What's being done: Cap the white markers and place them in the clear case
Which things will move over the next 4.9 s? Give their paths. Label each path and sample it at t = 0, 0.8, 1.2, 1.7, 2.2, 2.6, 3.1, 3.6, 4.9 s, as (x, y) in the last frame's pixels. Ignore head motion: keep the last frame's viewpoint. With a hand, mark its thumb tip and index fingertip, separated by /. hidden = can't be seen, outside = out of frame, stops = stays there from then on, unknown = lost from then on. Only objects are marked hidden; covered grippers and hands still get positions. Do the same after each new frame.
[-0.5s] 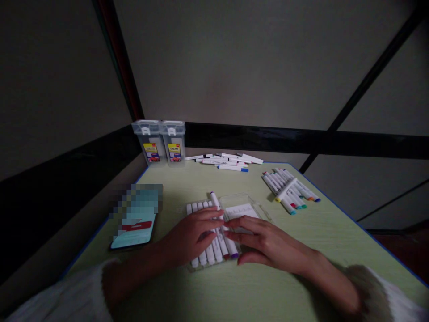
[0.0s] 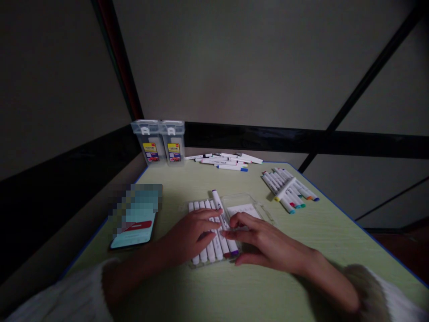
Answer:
white marker with purple cap: (224, 223) (225, 222) (225, 216) (226, 213) (247, 191) (259, 192) (267, 193) stops
right hand: (237, 266)/(222, 239) (235, 267)/(224, 243) (235, 244)/(233, 240) (240, 235)/(234, 235) (254, 207)/(246, 204) (263, 201)/(258, 199) (266, 202)/(265, 204) (268, 203)/(270, 210) (292, 187)/(283, 183)

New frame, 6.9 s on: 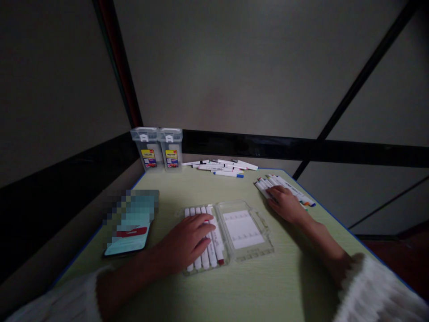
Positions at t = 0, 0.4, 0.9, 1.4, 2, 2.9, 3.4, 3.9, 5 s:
white marker with blue cap: (229, 174) (229, 174) (229, 174) (227, 172) (226, 175) (229, 183) (221, 201) (223, 207) (223, 209)
left hand: (208, 239)/(217, 231) (208, 240)/(217, 232) (208, 240)/(217, 232) (199, 228)/(209, 223) (200, 229)/(210, 227) (192, 209)/(192, 196) (197, 206)/(202, 208) (204, 209)/(207, 212) (205, 214)/(210, 214)
right hand: (270, 199)/(266, 191) (272, 198)/(268, 190) (264, 191)/(261, 184) (244, 179)/(239, 175) (240, 181)/(239, 181) (247, 189)/(251, 196) (248, 198)/(252, 208) (243, 201)/(246, 213) (242, 204)/(250, 214)

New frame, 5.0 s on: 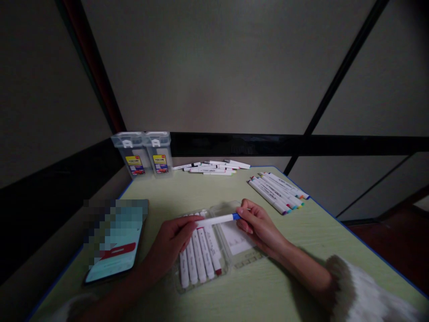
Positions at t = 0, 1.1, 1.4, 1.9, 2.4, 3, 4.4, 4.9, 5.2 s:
left hand: (198, 224)/(204, 222) (194, 219)/(187, 241) (195, 219)/(191, 242) (197, 225)/(206, 219) (200, 234)/(212, 221) (199, 227)/(209, 224) (196, 229)/(207, 219) (199, 231)/(209, 221) (197, 224)/(205, 220)
right hand: (236, 208)/(245, 218) (237, 210)/(238, 214) (238, 208)/(243, 218) (239, 206)/(244, 215) (239, 204)/(244, 214) (238, 205)/(243, 217) (238, 205)/(240, 216) (236, 206)/(243, 217) (235, 212)/(237, 213)

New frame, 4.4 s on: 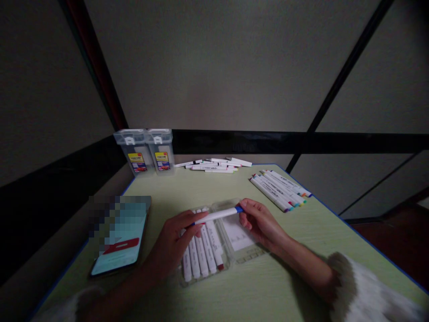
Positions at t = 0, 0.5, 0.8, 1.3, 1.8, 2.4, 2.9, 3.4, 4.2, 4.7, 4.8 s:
left hand: (199, 225)/(209, 216) (201, 227)/(211, 217) (199, 220)/(207, 216) (200, 225)/(211, 216) (199, 221)/(207, 216) (198, 219)/(208, 219) (199, 221)/(209, 223) (200, 224)/(209, 219) (202, 230)/(211, 221) (200, 226)/(206, 238) (201, 225)/(209, 232)

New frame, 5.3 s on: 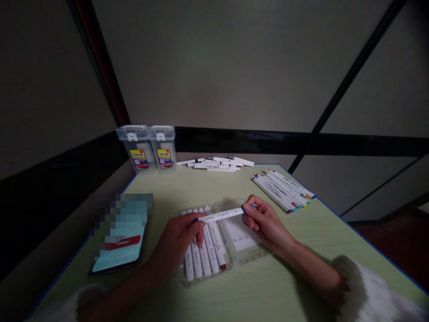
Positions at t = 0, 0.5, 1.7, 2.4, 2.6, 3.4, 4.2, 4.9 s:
left hand: (202, 221)/(205, 238) (204, 224)/(212, 219) (201, 213)/(209, 219) (202, 217)/(210, 217) (203, 217)/(211, 216) (203, 218)/(209, 215) (206, 227)/(216, 220) (201, 216)/(197, 242)
right hand: (245, 205)/(251, 213) (245, 204)/(250, 212) (241, 213)/(243, 212) (243, 209)/(244, 213) (242, 208)/(244, 212) (245, 209)/(240, 206) (244, 205)/(252, 216) (245, 203)/(249, 215)

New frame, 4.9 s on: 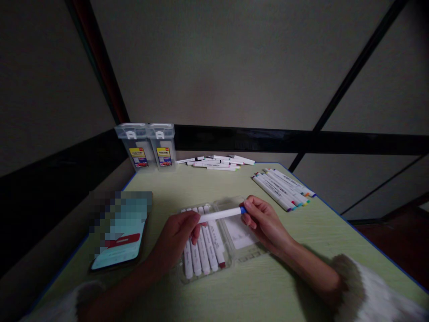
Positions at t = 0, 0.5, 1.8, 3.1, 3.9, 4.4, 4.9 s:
left hand: (200, 214)/(196, 241) (203, 225)/(211, 221) (202, 221)/(208, 213) (203, 224)/(210, 223) (196, 213)/(195, 235) (201, 222)/(204, 222) (199, 220)/(201, 225)

